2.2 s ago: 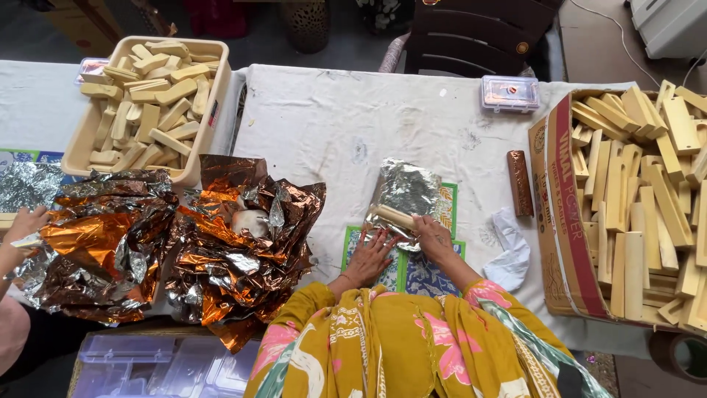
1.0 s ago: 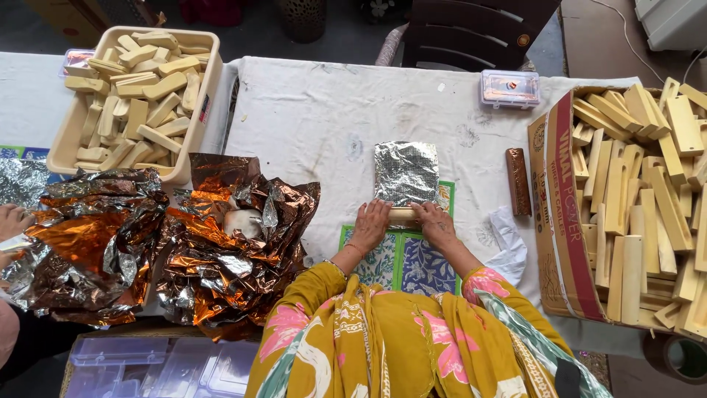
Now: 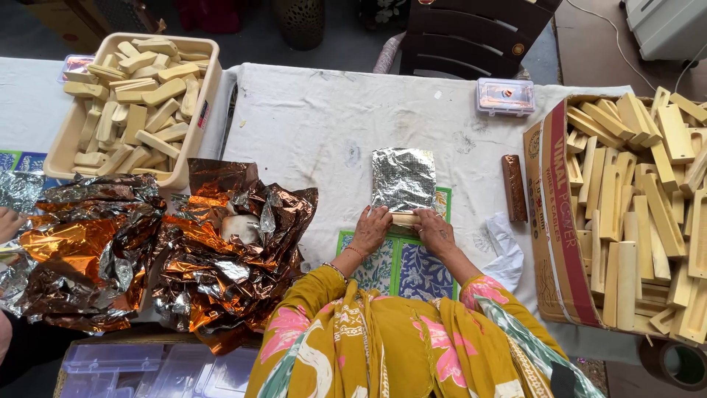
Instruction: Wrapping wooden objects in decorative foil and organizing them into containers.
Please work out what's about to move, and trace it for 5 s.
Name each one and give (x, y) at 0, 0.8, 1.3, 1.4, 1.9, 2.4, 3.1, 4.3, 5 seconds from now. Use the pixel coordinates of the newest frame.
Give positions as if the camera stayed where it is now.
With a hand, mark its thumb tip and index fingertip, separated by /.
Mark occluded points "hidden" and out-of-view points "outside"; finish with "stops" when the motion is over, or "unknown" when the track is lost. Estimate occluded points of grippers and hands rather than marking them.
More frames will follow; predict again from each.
copper and silver foil wrapper: (403, 184) (403, 187) (403, 187) (404, 188) (406, 190) (406, 190) (408, 194) (407, 207) (403, 214)
left hand: (390, 222)/(390, 216) (385, 209)/(383, 211) (391, 224)/(398, 215) (391, 223)/(398, 215) (388, 225)/(396, 217) (386, 225)/(397, 215) (388, 225)/(396, 212) (380, 219)/(391, 210) (379, 225)/(389, 216)

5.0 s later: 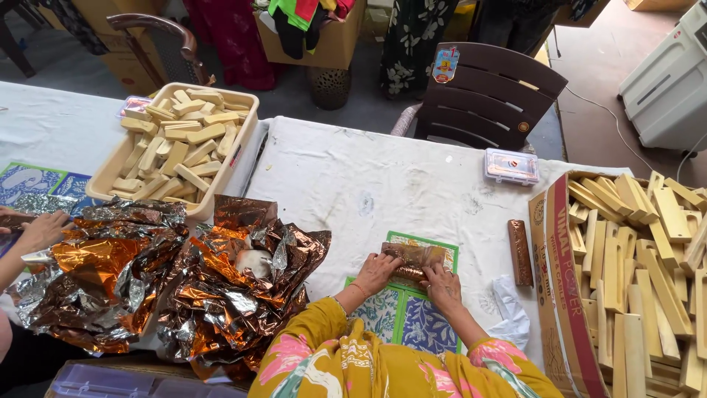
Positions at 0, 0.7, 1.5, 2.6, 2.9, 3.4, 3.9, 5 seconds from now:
copper and silver foil wrapper: (412, 262) (412, 260) (410, 267) (409, 270) (410, 267) (429, 228) (410, 230) (405, 260)
left hand: (388, 270)/(399, 263) (391, 267)/(402, 257) (390, 269)/(398, 259) (389, 271)/(400, 260) (391, 269)/(399, 255) (402, 230)/(409, 198) (404, 226)/(406, 221) (408, 261)/(413, 250)
right hand: (422, 282)/(424, 267) (419, 280)/(423, 263) (428, 275)/(423, 264) (423, 277)/(422, 263) (425, 278)/(422, 261) (458, 247)/(442, 244) (432, 256)/(430, 237) (432, 283)/(422, 269)

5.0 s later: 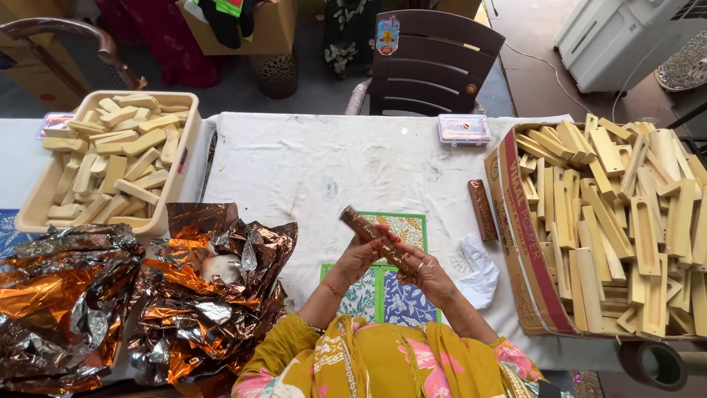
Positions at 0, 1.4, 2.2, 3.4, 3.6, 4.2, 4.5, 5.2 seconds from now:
copper and silver foil wrapper: (378, 240) (466, 204) stops
white wiping cloth: (478, 273) (478, 273) (478, 273) (478, 273) (478, 273) (449, 283) (457, 289) (378, 256)
clear hinged plastic box: hidden hidden outside outside outside (180, 270) (305, 211) (375, 248)
left hand: (382, 240)/(385, 228) (345, 268)/(346, 263) (210, 295)/(206, 288) outside outside (148, 301)/(140, 256) (257, 222)/(280, 190) (357, 248)/(372, 241)
right hand: (407, 257)/(396, 245) (470, 220)/(478, 215) (468, 231)/(478, 221) (457, 248)/(465, 236) (460, 250)/(467, 238) (464, 275)/(475, 263) (476, 272)/(477, 266) (410, 247)/(397, 241)

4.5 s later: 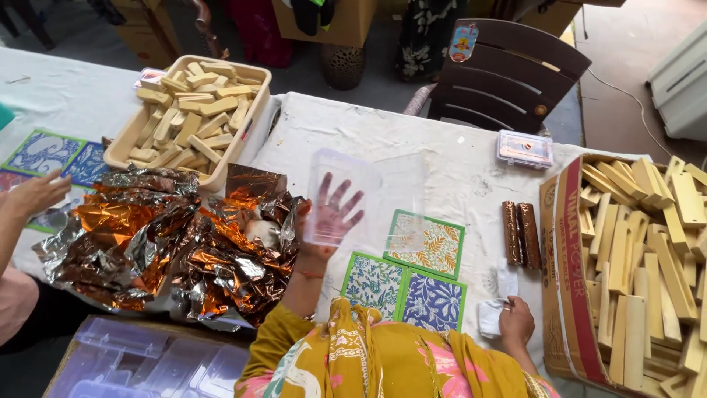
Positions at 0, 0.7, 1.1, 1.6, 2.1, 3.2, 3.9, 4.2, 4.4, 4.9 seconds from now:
white wiping cloth: (497, 304) (438, 252) (424, 209) (391, 205) (429, 207) (459, 209) (426, 234) (447, 251) (435, 261) (448, 230)
clear hinged plastic box: (351, 199) (409, 251) (407, 271) (402, 224) (414, 241) (407, 204) (408, 239) (386, 221) (367, 215) (377, 220)
left hand: (305, 200)/(331, 174) (391, 247)/(407, 244) (399, 252)/(418, 254) (378, 224)/(406, 222) (397, 234)/(417, 228) (373, 194)/(373, 184) (409, 237)/(400, 219) (377, 220)/(362, 206) (357, 214)/(341, 203) (366, 217)/(352, 209)
right hand: (508, 301)/(510, 294) (444, 258)/(433, 249) (419, 235)/(420, 212) (386, 267)/(387, 237) (435, 222)/(445, 202) (464, 221)/(459, 220) (435, 228)/(438, 209) (469, 238)/(467, 221) (442, 276)/(438, 260) (447, 248)/(451, 246)

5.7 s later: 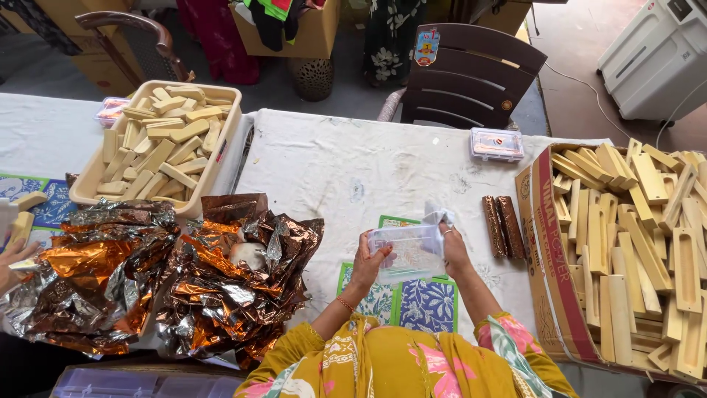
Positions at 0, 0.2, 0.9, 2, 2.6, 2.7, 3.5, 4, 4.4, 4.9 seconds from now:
white wiping cloth: (437, 224) (439, 230) (447, 228) (390, 245) (436, 221) (438, 219) (442, 214) (428, 233) (433, 217) (441, 216)
clear hinged plastic box: (405, 252) (396, 240) (416, 248) (418, 244) (415, 258) (410, 250) (415, 256) (397, 247) (405, 251) (404, 243)
left hand: (388, 245)/(380, 232) (370, 233)/(360, 216) (404, 259)/(406, 256) (399, 245)/(395, 229) (397, 258)/(392, 244) (389, 249)/(387, 238) (410, 263)/(403, 245) (370, 226)/(359, 216) (393, 241)/(393, 236) (391, 239)/(391, 233)
right hand: (441, 223)/(433, 220) (441, 232)/(427, 226) (453, 225)/(434, 217) (389, 261)/(395, 242) (450, 220)/(438, 219) (453, 223)/(438, 225) (447, 223)/(435, 222) (425, 249)/(421, 246) (428, 228)/(445, 211) (433, 233)/(446, 213)

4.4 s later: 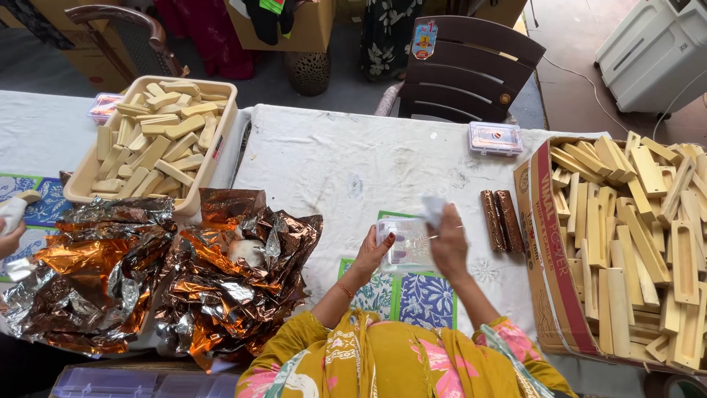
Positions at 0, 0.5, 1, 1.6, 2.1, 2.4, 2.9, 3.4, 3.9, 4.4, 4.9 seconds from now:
white wiping cloth: (434, 210) (442, 209) (482, 258) (498, 260) stops
clear hinged plastic box: (405, 244) (404, 237) (395, 210) (397, 226) (402, 236) (414, 233) (414, 243) (408, 248) stops
left hand: (393, 235)/(393, 230) (391, 233)/(391, 227) (365, 208)/(368, 203) (366, 210)/(371, 212) (385, 228)/(370, 208) (382, 237)/(379, 207) (377, 238)/(375, 230) (378, 255)/(375, 246) (367, 254)/(364, 246) stops
right hand: (428, 221)/(445, 205) (433, 226)/(446, 206) (475, 277)/(485, 258) (416, 256)/(421, 230) (432, 241)/(429, 232) (465, 222)/(461, 219) (452, 229)/(445, 229) (482, 230)/(481, 231) (487, 240)/(501, 229) (490, 237)/(499, 227) (487, 231)/(492, 227)

